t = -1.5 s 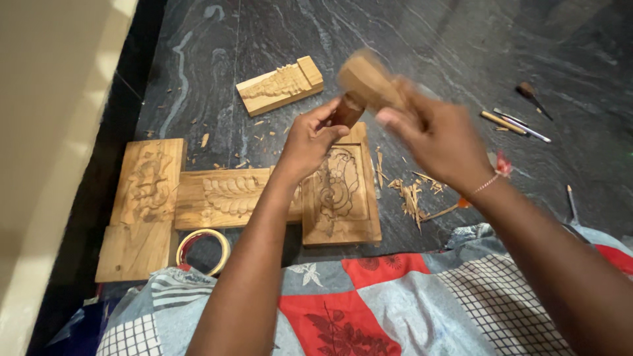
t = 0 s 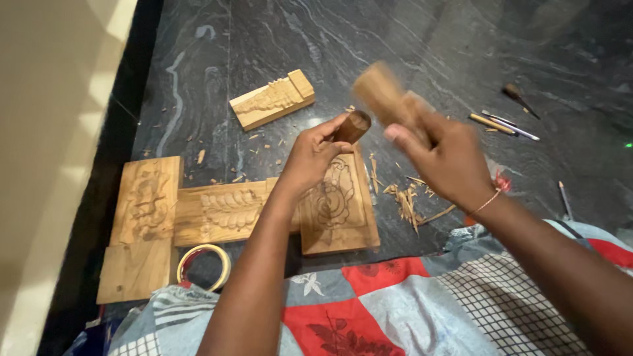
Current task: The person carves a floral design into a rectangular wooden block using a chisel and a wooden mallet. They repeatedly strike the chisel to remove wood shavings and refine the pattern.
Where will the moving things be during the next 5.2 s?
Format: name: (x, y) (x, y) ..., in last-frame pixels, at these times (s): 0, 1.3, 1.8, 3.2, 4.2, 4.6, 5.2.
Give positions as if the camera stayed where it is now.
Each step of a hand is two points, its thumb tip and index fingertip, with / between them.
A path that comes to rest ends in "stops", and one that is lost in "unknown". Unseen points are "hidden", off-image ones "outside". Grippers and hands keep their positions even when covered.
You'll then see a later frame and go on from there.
wooden-handled chisel: (347, 133) (315, 115) (338, 124) (350, 141) (342, 132) stops
wooden mallet: (401, 114) (382, 133) (389, 120) (409, 105) (390, 125) (387, 125) (384, 125)
left hand: (348, 147)/(350, 114) (321, 129)/(312, 96) (340, 142)/(339, 107) (351, 157)/(353, 125) (344, 148)/(343, 115) stops
right hand: (385, 140)/(405, 101) (375, 146)/(388, 115) (380, 136)/(400, 98) (377, 142)/(403, 123) (379, 137)/(382, 107) (375, 138)/(382, 106) (375, 138)/(395, 103)

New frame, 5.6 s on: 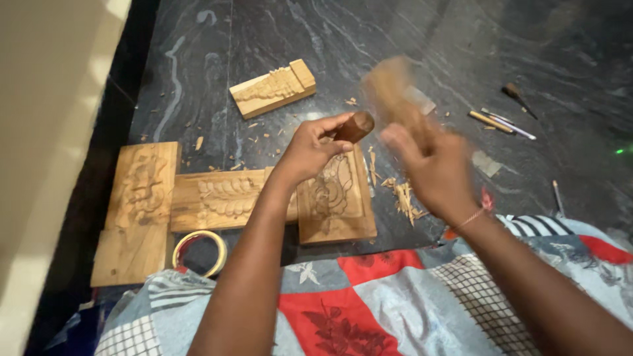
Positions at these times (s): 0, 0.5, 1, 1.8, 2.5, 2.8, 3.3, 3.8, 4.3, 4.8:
wooden-handled chisel: (350, 132) (340, 117) (349, 132) (346, 136) (327, 110) (341, 129) (345, 135) (348, 136) (352, 138) (355, 134)
wooden mallet: (405, 114) (416, 119) (417, 99) (462, 78) (392, 126) (391, 134) (385, 132) (383, 133) (387, 137) (407, 125)
left hand: (348, 151)/(351, 119) (342, 134)/(338, 99) (347, 149)/(350, 115) (344, 152)/(347, 121) (332, 125)/(329, 89) (343, 147)/(345, 112) (346, 153)/(350, 118) (349, 155)/(352, 123) (352, 156)/(356, 125) (354, 153)/(358, 121)
right hand: (382, 140)/(396, 126) (407, 128)/(413, 97) (399, 121)/(429, 80) (412, 109)/(421, 119) (385, 139)/(391, 114) (382, 148)/(392, 121) (379, 145)/(397, 109) (374, 145)/(393, 107) (380, 147)/(399, 114) (394, 142)/(404, 110)

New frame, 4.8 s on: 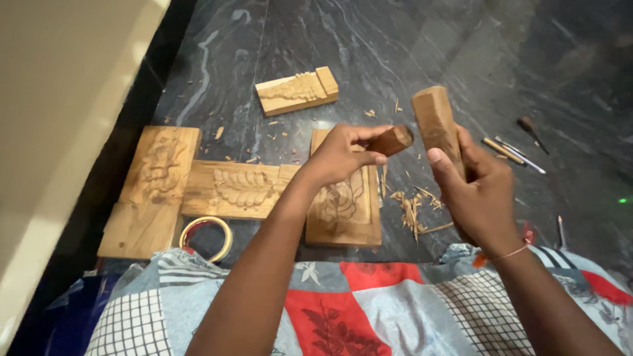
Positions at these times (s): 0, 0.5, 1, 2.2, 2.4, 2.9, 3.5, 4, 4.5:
wooden-handled chisel: (384, 144) (383, 151) (383, 154) (383, 148) (383, 150) (373, 145) (332, 107) (327, 106) (327, 106)
wooden mallet: (443, 141) (444, 139) (437, 147) (452, 138) (429, 142) (416, 150) (413, 167) (404, 175) (374, 167)
left hand: (381, 163)/(388, 131) (379, 167)/(388, 137) (379, 171)/(390, 141) (382, 166)/(389, 135) (382, 167)/(392, 136) (377, 159)/(380, 127) (350, 118)/(330, 90) (340, 116)/(325, 85) (331, 119)/(325, 82)
right hand: (429, 157)/(441, 126) (433, 152)/(454, 119) (424, 160)/(448, 127) (435, 159)/(463, 123) (418, 157)/(444, 124) (409, 166)/(432, 130) (404, 179)/(420, 151) (397, 191)/(407, 163) (362, 181)/(389, 160)

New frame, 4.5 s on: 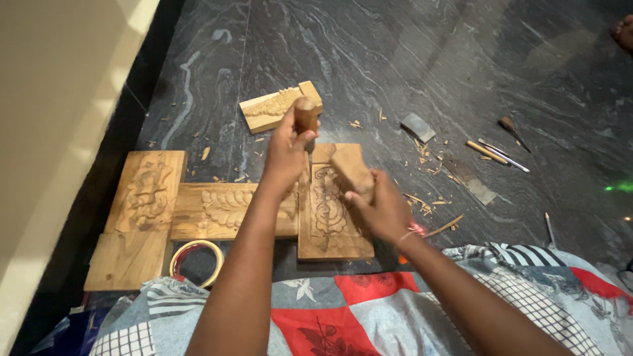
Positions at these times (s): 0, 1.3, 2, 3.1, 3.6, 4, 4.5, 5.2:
wooden-handled chisel: (307, 124) (324, 129) (318, 132) (376, 178) (277, 115) (283, 126) (280, 139) (283, 173)
left hand: (312, 136)/(304, 100) (329, 140)/(320, 104) (324, 144)/(316, 106) (381, 188)/(405, 167) (289, 118)/(264, 92) (305, 129)/(274, 112) (303, 134)/(266, 122) (303, 172)/(276, 155)
right hand: (347, 195)/(372, 171) (340, 206)/(373, 191) (341, 206)/(374, 190) (354, 203)/(362, 193) (342, 205)/(374, 191) stops

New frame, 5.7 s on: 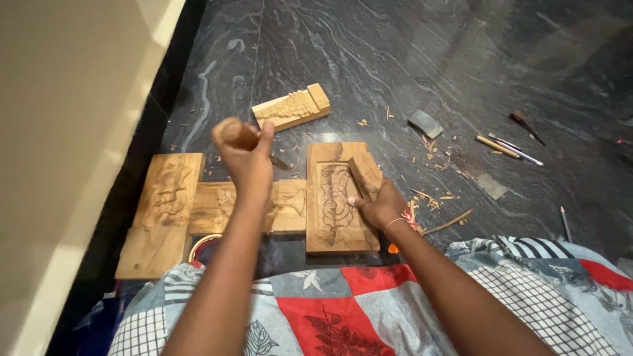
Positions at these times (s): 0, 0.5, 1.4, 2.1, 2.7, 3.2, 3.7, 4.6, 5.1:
wooden-handled chisel: (244, 139) (265, 139) (295, 139) (287, 137) (304, 143) (233, 119) (204, 129) (295, 144) (331, 155)
wooden mallet: (369, 180) (375, 183) (381, 195) (386, 195) (382, 193) stops
left hand: (271, 126)/(241, 124) (289, 131)/(269, 125) (313, 143)/(300, 125) (304, 139)/(290, 123) (320, 149)/(310, 130) (253, 121)/(249, 121) (223, 119)/(218, 119) (314, 147)/(304, 133) (344, 170)/(339, 151)
right hand: (349, 202)/(381, 190) (352, 203)/(375, 192) (362, 203)/(372, 195) (365, 204)/(372, 201) (368, 206)/(374, 200) (365, 206)/(375, 198) stops

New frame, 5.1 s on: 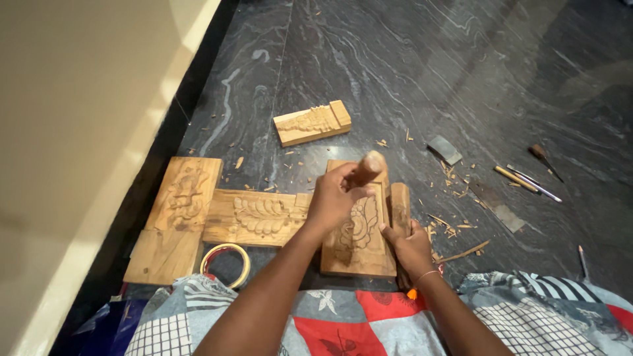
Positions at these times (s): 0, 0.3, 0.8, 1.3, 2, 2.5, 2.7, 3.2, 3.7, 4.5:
wooden-handled chisel: (362, 175) (365, 177) (355, 170) (352, 166) (352, 166) (351, 168) (356, 172) (346, 164) (303, 146) (244, 128)
wooden mallet: (401, 218) (400, 218) (401, 218) (401, 216) (391, 206) (389, 205) (389, 205) (394, 204) (394, 206) (408, 229)
left hand: (374, 191)/(370, 172) (374, 193)/(368, 172) (367, 184)/(359, 170) (362, 182)/(355, 170) (361, 180)/(353, 166) (364, 183)/(353, 167) (368, 187)/(355, 171) (359, 179)/(357, 168) (321, 157)/(312, 149) (265, 136)/(254, 132)
right hand: (382, 227)/(394, 221) (381, 226)/(392, 221) (382, 226)/(394, 221) (382, 227)/(394, 224) (380, 227)/(395, 212) (380, 228)/(399, 211) (382, 228)/(399, 212) (387, 231)/(398, 213) (381, 231)/(406, 216) (308, 253)/(317, 205)

